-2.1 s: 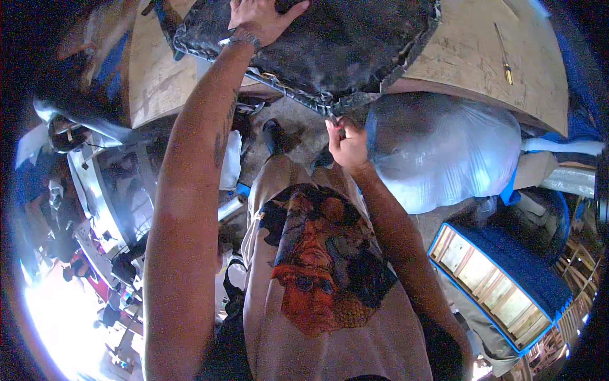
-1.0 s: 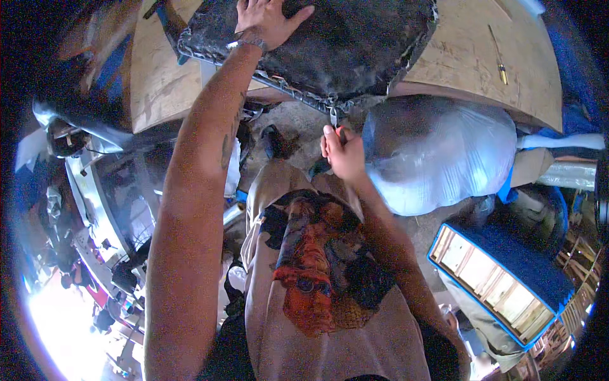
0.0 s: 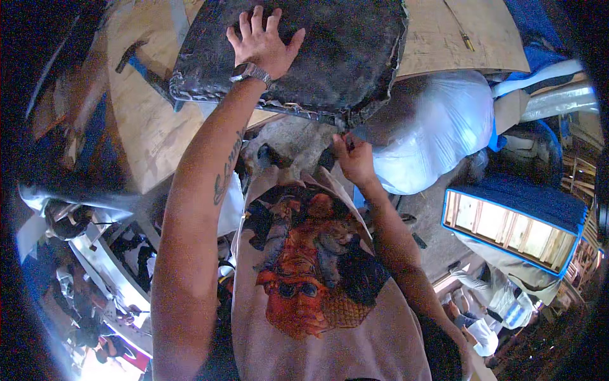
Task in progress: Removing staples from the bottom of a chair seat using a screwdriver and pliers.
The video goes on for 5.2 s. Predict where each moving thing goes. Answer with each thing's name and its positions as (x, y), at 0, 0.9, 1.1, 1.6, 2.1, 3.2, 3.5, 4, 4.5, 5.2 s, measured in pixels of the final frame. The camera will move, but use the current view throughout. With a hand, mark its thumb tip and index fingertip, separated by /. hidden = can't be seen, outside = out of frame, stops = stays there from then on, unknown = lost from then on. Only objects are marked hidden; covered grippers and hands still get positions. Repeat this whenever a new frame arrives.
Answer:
black upholstered chair seat: (300, 52) (300, 54) (299, 54) (299, 56) (299, 57) (283, 51) (291, 44) (297, 34) (304, 32) (309, 35)
red-handled pliers: (346, 139) (368, 143) (368, 143) (359, 143) (354, 135) (350, 122) (352, 128) (375, 140) (388, 140) (432, 95)
right hand: (334, 137)/(339, 146) (352, 143)/(349, 157) (352, 143)/(349, 156) (357, 134)/(353, 162) (338, 140)/(343, 154) (354, 127)/(363, 136) (352, 124)/(357, 144) (381, 115)/(371, 127) (383, 124)/(372, 126) (399, 115)/(386, 111)

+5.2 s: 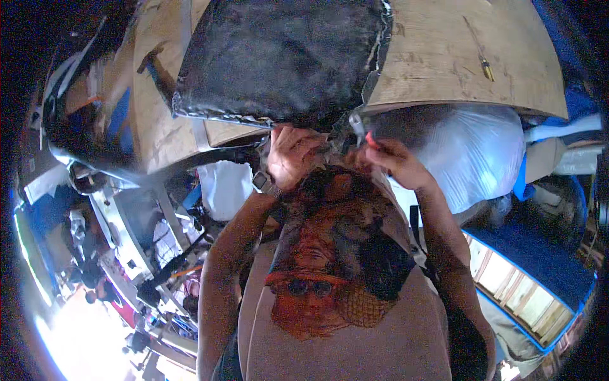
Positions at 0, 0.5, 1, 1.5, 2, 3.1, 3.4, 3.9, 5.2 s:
black upholstered chair seat: (285, 59) (281, 64) (280, 65) (280, 71) (277, 70) (311, 40) (313, 44) (322, 61) (328, 66)
red-handled pliers: (367, 139) (343, 137) (345, 144) (338, 128) (347, 142) (429, 48) stops
yellow-handled screwdriver: (481, 52) (481, 52) (481, 52) (481, 52) (481, 52) (472, 51) (470, 58) (424, 154) (409, 148)
left hand: (314, 153)/(319, 138) (315, 154)/(324, 145) (317, 155)/(327, 146) (319, 153)/(330, 143) (318, 153)/(327, 143) (404, 102)/(404, 99) (409, 97)/(411, 95) (322, 6)/outside outside
right hand: (368, 150)/(360, 143) (349, 137)/(351, 158) (349, 153)/(351, 147) (363, 141)/(378, 141) (357, 152)/(361, 142) (470, 66)/(477, 62) (469, 65)/(469, 63) (426, 171)/(428, 157) (407, 185)/(406, 152)

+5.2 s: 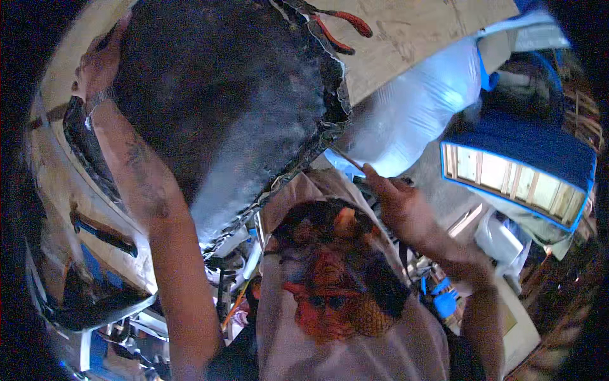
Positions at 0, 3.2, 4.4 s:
black upholstered chair seat: (224, 100) (196, 137) (258, 128)
yellow-handled screwdriver: (360, 169) (308, 183) (332, 149)
left hand: (123, 26)/(99, 39) (102, 42)/(91, 59) (278, 92)/(214, 29)
right hand: (374, 196)/(358, 166) (381, 196)/(343, 166) (333, 163)/(326, 145)

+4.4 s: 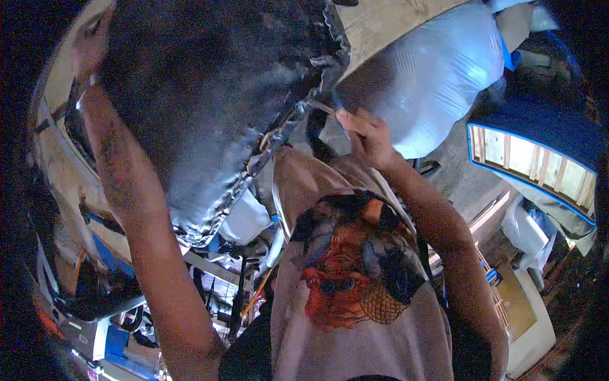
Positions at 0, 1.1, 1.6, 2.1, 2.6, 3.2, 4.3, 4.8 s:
black upholstered chair seat: (214, 86) (183, 114) (219, 90) (197, 95) (197, 99) (159, 105) (147, 114) (139, 118)
yellow-handled screwdriver: (335, 113) (330, 129) (344, 122) (312, 132) (323, 125) (324, 128) (299, 135) (289, 128)
left hand: (221, 25)/outside (224, 42)/outside unknown
right hand: (344, 137)/(332, 115) (386, 176)/(341, 130) (371, 207)/(359, 138) (341, 163)/(315, 132) (358, 163)/(325, 131) (351, 171)/(333, 130) (329, 178)/(312, 145) (341, 179)/(304, 131)

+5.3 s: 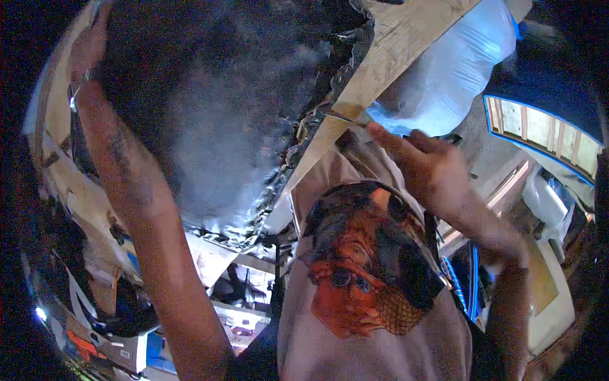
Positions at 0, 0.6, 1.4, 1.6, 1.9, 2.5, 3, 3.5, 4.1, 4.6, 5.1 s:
black upholstered chair seat: (214, 105) (190, 128) (185, 123) (185, 127) (186, 135) (188, 118) (182, 130) (181, 159) (188, 178) (188, 179) (184, 171)
yellow-handled screwdriver: (360, 124) (328, 153) (340, 184) (343, 190) (338, 180) (330, 169) (313, 155) (333, 182) (327, 180) (329, 185) (332, 189)
left hand: (133, 15)/(93, 32) (97, 39)/(72, 46) unknown
right hand: (402, 163)/(373, 128) (336, 171)/(321, 154) (389, 225)/(359, 191) (397, 229)/(358, 193) (393, 221)/(355, 188) (358, 213)/(345, 176) (328, 174)/(316, 161) (361, 209)/(347, 185) (371, 210)/(344, 184) (379, 219)/(346, 189) (374, 242)/(356, 197)

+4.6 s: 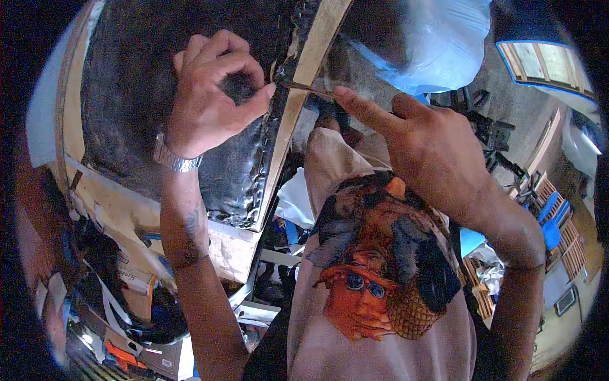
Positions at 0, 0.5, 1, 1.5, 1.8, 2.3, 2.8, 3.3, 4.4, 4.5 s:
black upholstered chair seat: (186, 100) (181, 91) (180, 80) (175, 86) (171, 97) (171, 102) (170, 112) (158, 107) (232, 105) (232, 107)
yellow-handled screwdriver: (325, 93) (325, 91) (319, 103) (307, 95) (296, 95) (308, 105) (293, 102) (291, 106) (341, 122) (343, 124)
left hand: (263, 89)/(253, 84) (251, 74)/(237, 70) (257, 89)/(237, 75) (247, 84)/(231, 70) (245, 91)/(224, 82) (245, 92)/(229, 82) (245, 91)/(231, 84) (198, 68)/(189, 53) (97, 65)/(95, 69) (97, 64)/(95, 71)
right hand: (399, 139)/(344, 92) (389, 152)/(354, 97) (369, 143)/(331, 104) (339, 121)/(311, 97) (323, 118)/(300, 92) (359, 139)/(318, 104) (349, 144)/(313, 100) (335, 135)/(300, 101) (364, 138)/(332, 109) (373, 144)/(342, 112)

